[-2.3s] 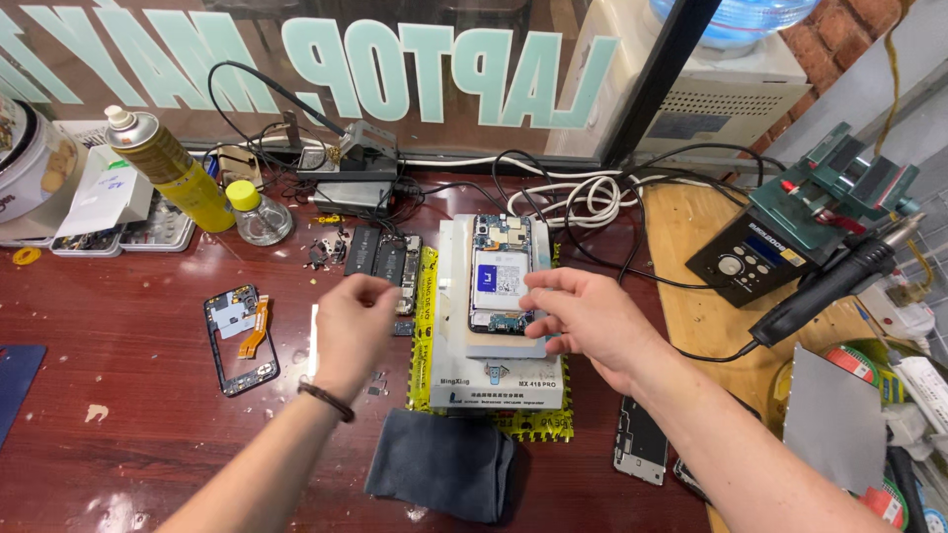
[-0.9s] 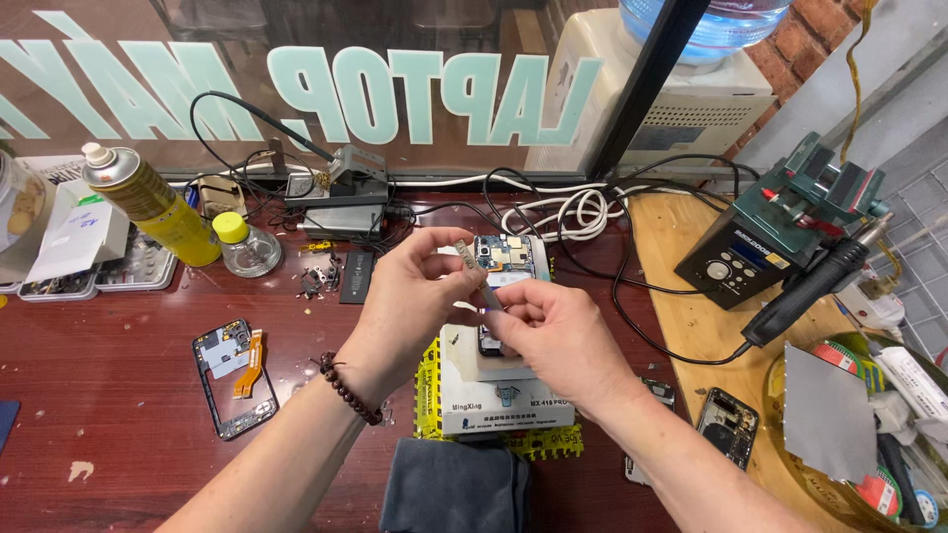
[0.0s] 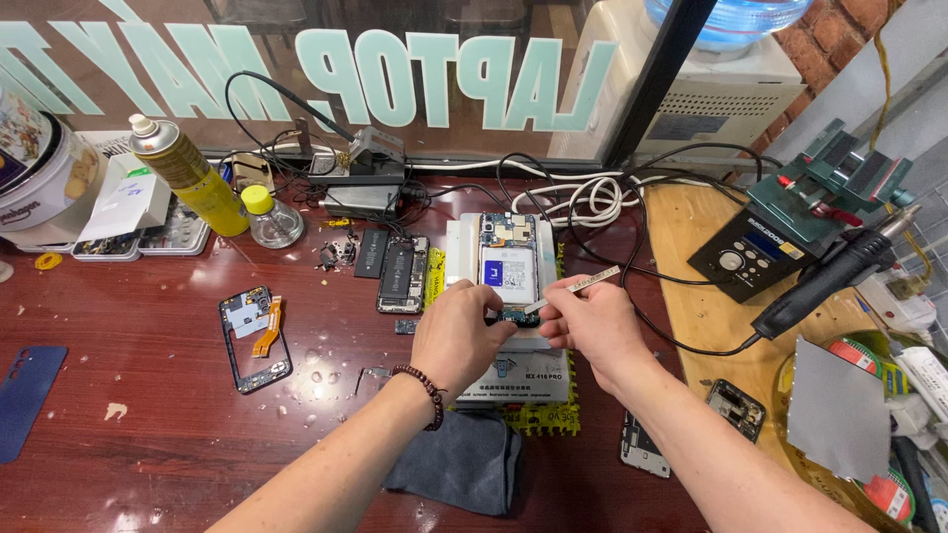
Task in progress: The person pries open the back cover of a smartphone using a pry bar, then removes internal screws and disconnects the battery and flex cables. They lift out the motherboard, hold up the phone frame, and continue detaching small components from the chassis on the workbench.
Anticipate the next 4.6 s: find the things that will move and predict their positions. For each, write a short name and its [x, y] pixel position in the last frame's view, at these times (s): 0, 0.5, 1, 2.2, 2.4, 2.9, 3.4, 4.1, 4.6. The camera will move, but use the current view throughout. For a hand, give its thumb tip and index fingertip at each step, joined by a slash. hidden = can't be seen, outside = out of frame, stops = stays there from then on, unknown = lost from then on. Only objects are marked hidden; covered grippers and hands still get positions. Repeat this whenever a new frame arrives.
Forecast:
flat metal pry tool: [573, 289] [572, 285] [566, 272] [576, 296] [574, 306] [605, 269] [582, 263] [571, 264] [570, 230]
small blue charging board: [520, 317] [520, 317] [520, 317] [513, 318] [512, 318] [524, 284] [528, 280] [517, 309] hidden
left hand: [510, 331]/[494, 312] [512, 330]/[499, 313] [510, 331]/[497, 316] [506, 332]/[493, 319] [504, 328]/[493, 318] [513, 282]/[505, 288] [529, 291]/[517, 274] [507, 252]/[517, 288] [522, 301]/[517, 287]
right hand: [549, 291]/[546, 296] [548, 293]/[544, 297] [540, 289]/[539, 297] [545, 295]/[542, 300] [544, 300]/[539, 304] [582, 279]/[566, 276] [543, 274]/[542, 266] [528, 291]/[532, 271] [538, 245]/[546, 237]

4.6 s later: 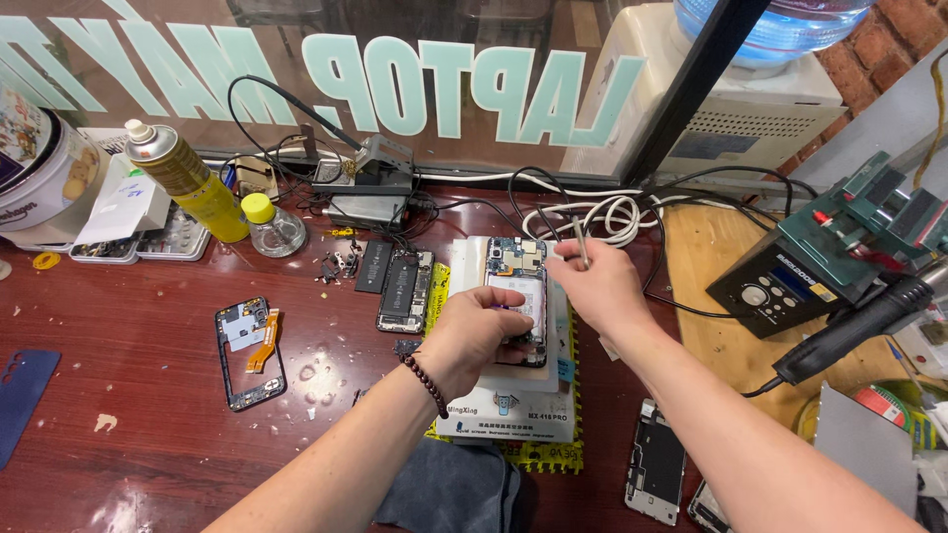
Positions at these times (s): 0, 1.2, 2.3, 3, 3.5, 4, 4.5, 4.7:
flat metal pry tool: [582, 252] [577, 234] [503, 238] [604, 267] [632, 295] [601, 285] [585, 270] [576, 265]
small blue charging board: hidden [508, 327] hidden [226, 417] stops
phone motherboard: [515, 258] [518, 256] [337, 244] [263, 317] [240, 319] stops
left hand: [529, 320]/[524, 304] [519, 310]/[527, 282] [354, 251]/[357, 256] [265, 307]/[231, 295] [501, 283]/[495, 267] [529, 319]/[501, 270] [545, 351]/[503, 288] [536, 332]/[507, 289]
right hand: [548, 263]/[557, 253] [546, 242]/[550, 251] [481, 247]/[466, 255] [597, 245]/[575, 248] [634, 254]/[603, 277] [590, 271]/[583, 289] [570, 264]/[564, 271] [561, 270]/[560, 258]

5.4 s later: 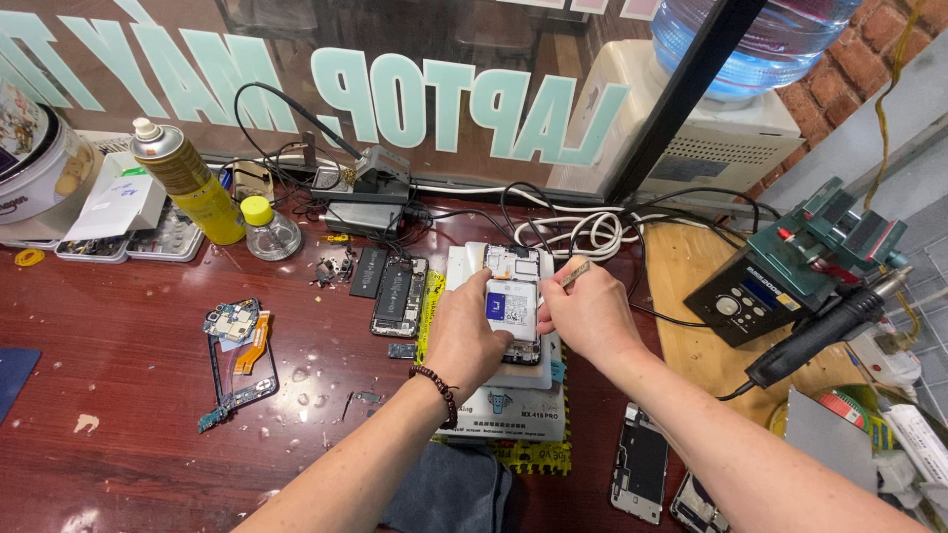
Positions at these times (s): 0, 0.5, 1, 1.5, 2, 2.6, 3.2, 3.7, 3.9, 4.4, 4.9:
flat metal pry tool: [564, 284] [582, 300] [577, 285] [571, 266] [573, 278] [573, 291] [574, 286] [581, 294] [583, 298] [578, 308] [464, 328]
white phone battery: [511, 308] [511, 308] [511, 290] [480, 282] [507, 297] [517, 315] [524, 309] [531, 300] [533, 297] [430, 368] [280, 367]
left hand: [505, 338]/[485, 275] [513, 338]/[488, 288] [515, 310]/[485, 285] [460, 282]/[477, 272] [479, 278]/[502, 280] [486, 274]/[512, 282] [502, 296]/[519, 283] [466, 261]/[512, 272] [472, 261]/[512, 274] [424, 361]/[436, 350] [311, 356]/[301, 343]
right hand: [540, 280]/[548, 292] [567, 288]/[561, 298] [555, 300]/[549, 308] [551, 276]/[528, 282] [534, 282]/[525, 293] [529, 303]/[525, 305] [539, 300]/[529, 293] [549, 289]/[539, 286] [551, 285]/[538, 285] [546, 312]/[539, 318] [431, 341]/[431, 351]

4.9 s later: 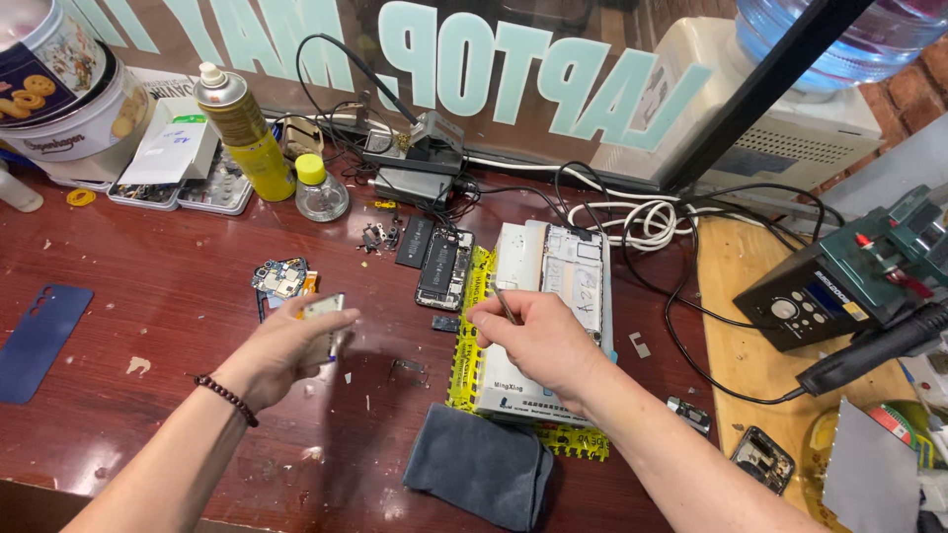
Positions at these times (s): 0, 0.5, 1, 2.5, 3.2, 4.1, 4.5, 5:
flat metal pry tool: [505, 306] [611, 302] [644, 300] [598, 284] [599, 293] [618, 285] stops
white phone battery: [321, 329] [214, 332] stops
phone chassis with screen: [573, 281] [573, 281] [573, 281] [566, 281] [605, 281] [610, 291] stops
left hand: [345, 320]/[334, 307] [250, 333]/[182, 316] [414, 284]/[409, 281] [515, 298]/[501, 282] [536, 237]/[548, 232] [526, 240]/[531, 243] [520, 244]/[528, 247] [522, 249]/[530, 255]
right hand: [472, 317]/[469, 326] [572, 303]/[574, 317] [607, 304]/[607, 309] [559, 287]/[568, 292] [572, 294]/[566, 296] [593, 282]/[576, 284] [592, 287]/[578, 291] [593, 289]/[580, 294]

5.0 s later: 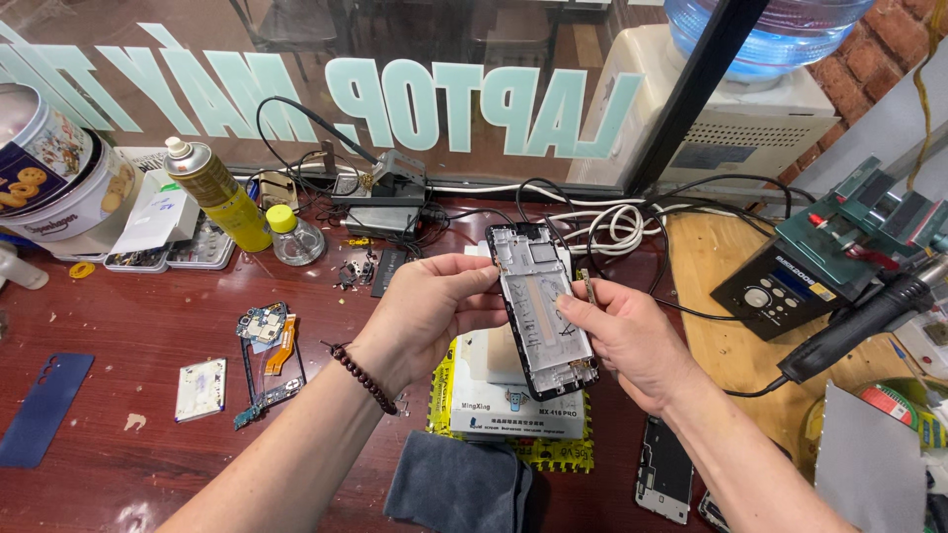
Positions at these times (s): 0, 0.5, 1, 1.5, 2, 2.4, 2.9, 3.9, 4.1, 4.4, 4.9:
flat metal pry tool: [590, 290] [596, 285] [591, 291] [598, 284] [606, 291] [576, 280] [518, 289] [575, 321] [604, 304] [652, 276] [573, 273]
phone chassis with screen: [541, 309] [548, 308] [545, 312] [539, 297] [542, 299] [479, 295] [438, 255] [510, 274] [508, 269] [492, 288] [498, 296]
left hand: [489, 269]/[499, 273] [493, 269]/[503, 274] [494, 273]/[502, 277] [499, 269]/[500, 255] [507, 275]/[511, 267] [461, 296]/[474, 285] [413, 266]/[426, 250] [498, 244]/[515, 244] [483, 220]/[535, 252] [460, 229]/[551, 260] [470, 234]/[544, 267]
right hand: [565, 299]/[555, 306] [572, 297]/[556, 295] [567, 302]/[553, 303] [564, 294]/[560, 294] [570, 293]/[559, 293] [564, 278]/[544, 286] [500, 295]/[485, 303] [530, 319]/[528, 321] [522, 313]/[517, 309] [612, 262]/[600, 254] [559, 290]/[554, 251]

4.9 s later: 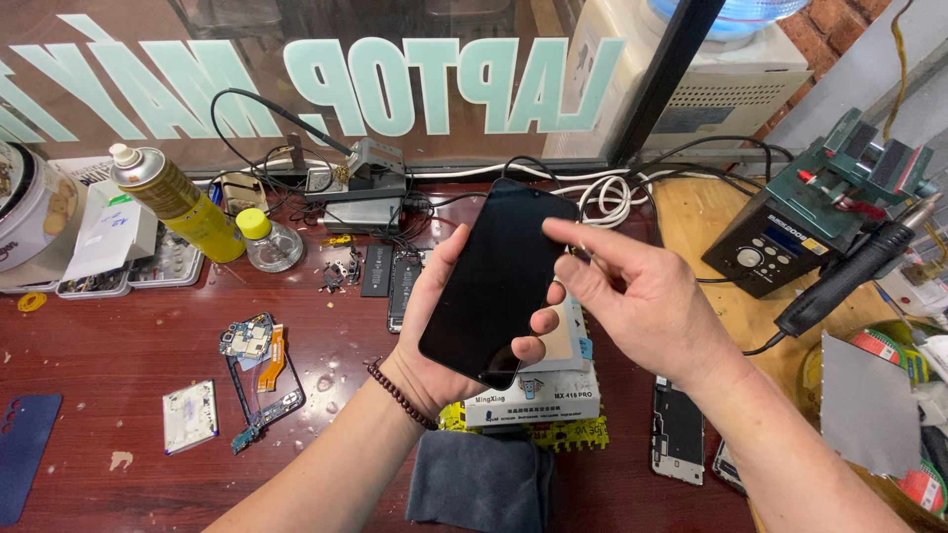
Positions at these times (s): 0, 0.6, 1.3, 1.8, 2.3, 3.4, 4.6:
flat metal pry tool: [575, 252] hidden hidden [552, 294] [607, 303] [385, 365] [319, 401]
phone motherboard: [247, 339] [247, 339] [247, 339] [247, 339] [247, 339] [247, 339] [272, 329]
phone chassis with screen: [499, 283] [476, 252] [471, 256] [493, 267] [525, 301] [529, 289] [529, 289]
left hand: [465, 222]/[548, 249] [454, 202]/[528, 219] [447, 212]/[520, 234] [485, 255]/[497, 256] [529, 296]/[511, 282] [285, 367]/[275, 356] [307, 353]/[288, 326]
right hand: [563, 270]/[552, 231] [520, 374]/[498, 340] [470, 355]/[452, 308] [529, 310]/[525, 310] [603, 282]/[592, 278] [408, 364]/[414, 359] [355, 320]/[355, 331]

